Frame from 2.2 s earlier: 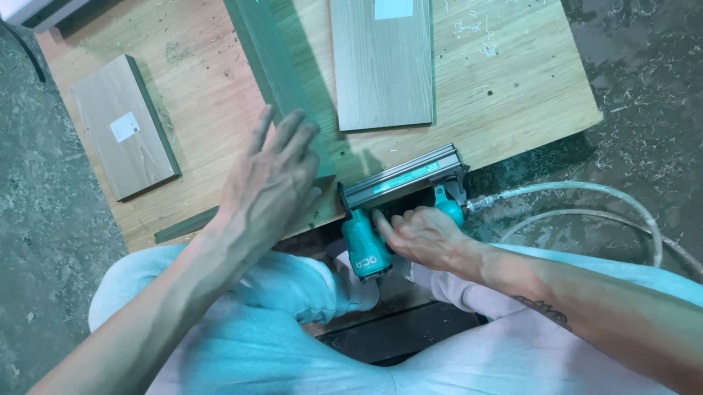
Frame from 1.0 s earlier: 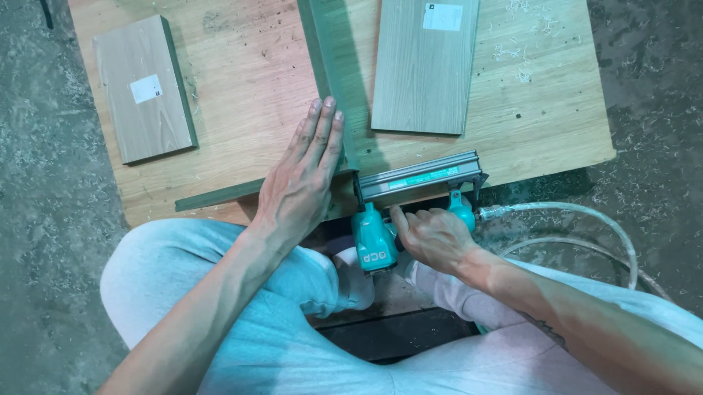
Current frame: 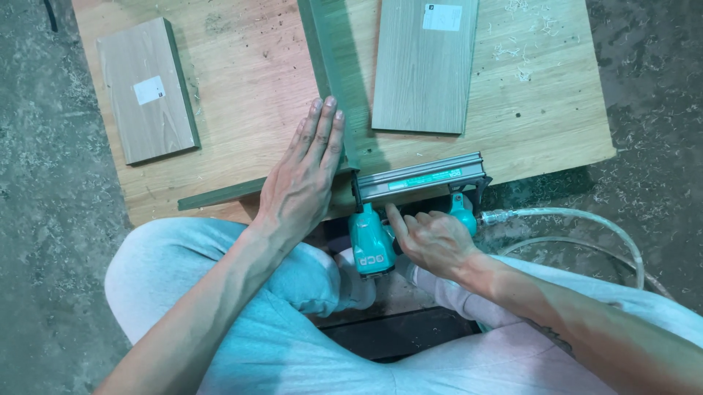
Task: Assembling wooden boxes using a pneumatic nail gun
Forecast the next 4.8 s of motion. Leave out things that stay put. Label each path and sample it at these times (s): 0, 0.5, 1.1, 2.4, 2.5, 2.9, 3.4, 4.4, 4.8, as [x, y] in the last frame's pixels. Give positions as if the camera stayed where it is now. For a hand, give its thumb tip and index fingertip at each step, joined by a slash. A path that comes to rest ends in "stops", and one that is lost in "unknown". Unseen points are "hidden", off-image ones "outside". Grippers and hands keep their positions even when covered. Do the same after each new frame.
teal pneumatic nail gun: [409, 211] [407, 210] [406, 210] [404, 214] [404, 214] [403, 215] [404, 216] [539, 121] [596, 128]
L-shaped wooden panel assembly: [330, 82] [328, 82] [327, 84] [325, 89] [325, 89] [324, 90] [326, 90] [313, 119] [319, 122]
left hand: [313, 166]/[342, 111] [313, 167]/[339, 111] [314, 165]/[340, 111] [313, 166]/[342, 112] [313, 166]/[341, 112] [312, 167]/[339, 112] [310, 166]/[341, 112] [336, 174]/[330, 115] [254, 211]/[241, 159]
right hand: [406, 224]/[381, 196] [404, 224]/[383, 199] [406, 226]/[382, 200] [406, 226]/[379, 200] [404, 233]/[390, 213] [403, 227]/[382, 204] [403, 229]/[386, 209] [523, 152]/[539, 99] [409, 186]/[414, 137]

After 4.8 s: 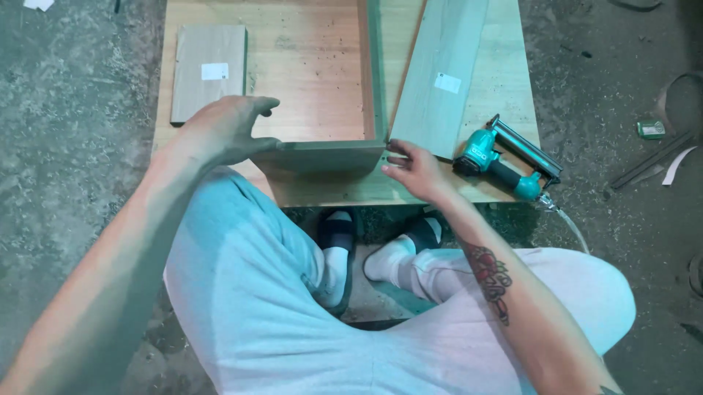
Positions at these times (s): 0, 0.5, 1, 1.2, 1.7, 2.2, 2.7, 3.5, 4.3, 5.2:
L-shaped wooden panel assembly: [372, 71] [357, 53] [338, 40] [342, 37] [343, 27] [344, 32] [348, 52] [348, 52] [348, 52] [373, 83]
long wooden panel with white label: [440, 71] [440, 71] [440, 71] [440, 71] [440, 71] [440, 71] [446, 55] [471, 42] hidden [206, 52]
left hand: [276, 144]/[275, 106] [279, 151]/[297, 144] [280, 151]/[289, 145] [266, 135]/[266, 121] [202, 127]/[196, 121] [197, 122]/[179, 116] [261, 113]/[253, 92] [272, 104]/[271, 92] unknown
right hand: [387, 170]/[396, 140] [367, 163]/[377, 161] [359, 140]/[384, 124] [358, 105]/[387, 88] [359, 110]/[374, 109] [368, 121]/[381, 128] [410, 92]/[476, 84] [487, 73]/[477, 70] [210, 122]/[223, 70] [325, 204]/[329, 191]

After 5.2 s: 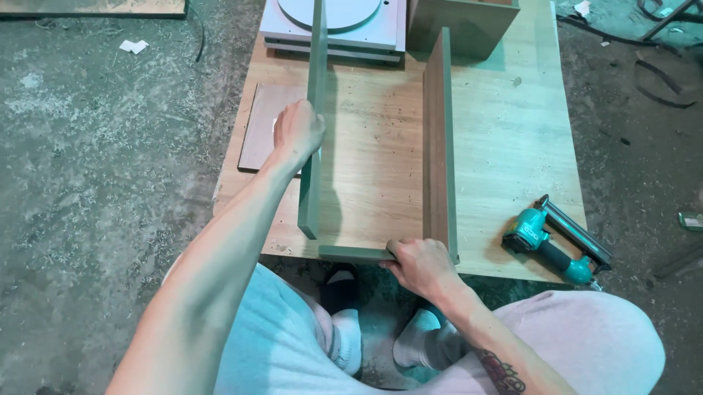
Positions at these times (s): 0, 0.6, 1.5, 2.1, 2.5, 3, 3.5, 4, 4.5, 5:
L-shaped wooden panel assembly: [439, 154] [435, 151] [446, 146] [450, 145] [450, 148] [443, 132] [440, 149] [436, 151] [433, 144] [434, 143]
long wooden panel with white label: [315, 115] [338, 137] [347, 129] [346, 140] [346, 140] [340, 118] [342, 131] [335, 134] [335, 132] [336, 138]
left hand: [320, 118]/[311, 123] [342, 139]/[335, 139] [351, 139]/[335, 132] [330, 204]/[326, 179] [344, 262]/[323, 202] [351, 248]/[331, 227] [351, 251]/[333, 236] [334, 250]/[323, 237] [336, 255]/[326, 245] [334, 261]/[327, 249]
right hand: [391, 263]/[394, 250] [393, 271]/[401, 261] [399, 249]/[409, 242] [408, 253]/[414, 243] [432, 222]/[440, 205] [443, 187]/[454, 192] [449, 195]/[456, 214] [463, 186]/[449, 228] [459, 194]/[449, 226] [433, 215]/[443, 234]

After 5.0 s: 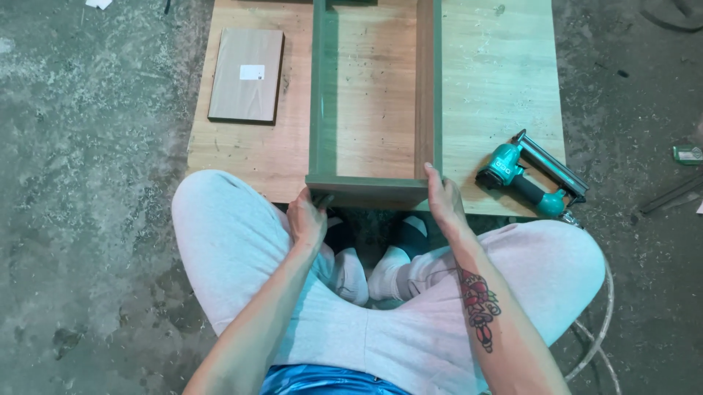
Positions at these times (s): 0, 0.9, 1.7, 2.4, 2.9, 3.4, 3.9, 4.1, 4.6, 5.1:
L-shaped wooden panel assembly: [428, 88] [428, 86] [425, 89] [406, 76] [408, 81] [407, 81] [404, 81] [402, 81] [404, 80] [404, 72]
long wooden panel with white label: [324, 82] [328, 90] [326, 98] [315, 90] [317, 94] [315, 94] [311, 90] [313, 90] [311, 89] [311, 81]
left hand: [324, 209]/[317, 198] [326, 213]/[317, 185] [323, 202]/[320, 186] [326, 193]/[323, 179] [322, 193]/[322, 178] [321, 193]/[319, 175] [316, 183]/[316, 167] stops
right hand: [422, 163]/[433, 183] [431, 167]/[439, 180] [336, 164]/[348, 146] [318, 154]/[346, 167] [320, 156]/[345, 170] [320, 158]/[348, 171] [318, 154]/[346, 170] [319, 140]/[344, 161] [315, 138]/[341, 163] [314, 141]/[340, 171]

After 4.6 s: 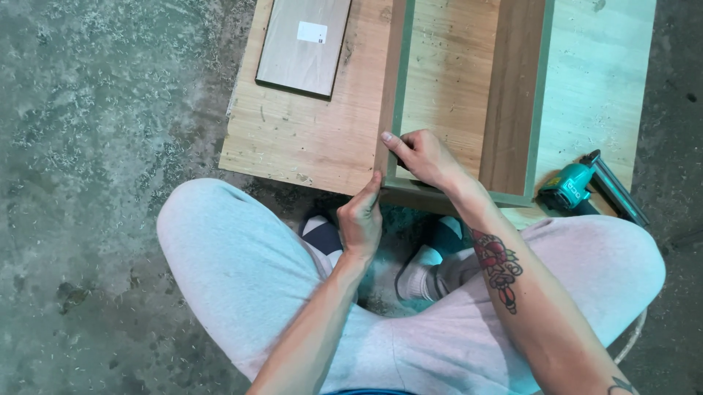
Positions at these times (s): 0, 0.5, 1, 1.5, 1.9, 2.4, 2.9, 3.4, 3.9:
right hand: [386, 138]/[406, 168] [386, 142]/[404, 178] [385, 148]/[403, 176] [477, 178]/[487, 147] [558, 202]/[529, 184] [543, 190]/[519, 182] [503, 168]/[516, 178] [508, 167]/[524, 169] [399, 191]/[392, 143]

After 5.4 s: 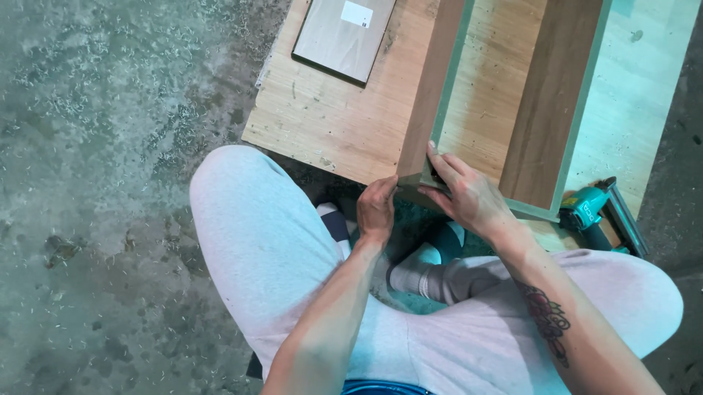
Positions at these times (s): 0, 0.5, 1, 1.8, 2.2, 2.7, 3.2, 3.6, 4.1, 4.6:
L-shaped wooden panel assembly: [554, 108] [552, 107] [553, 108] [562, 101] [558, 103] [552, 106] [552, 105] [557, 106] [577, 92] [573, 87]
long wooden panel with white label: [435, 86] [433, 82] [434, 81] [438, 69] [436, 73] [432, 78] [432, 85] [440, 81] [459, 31] [447, 48]
left hand: [395, 187]/[399, 179] [393, 187]/[397, 177] [392, 187]/[396, 177] [405, 182]/[411, 171] [402, 183]/[412, 171] [402, 183]/[409, 173] [403, 183]/[406, 176] [406, 185]/[409, 175] [405, 177]/[412, 166] [405, 176]/[411, 168]

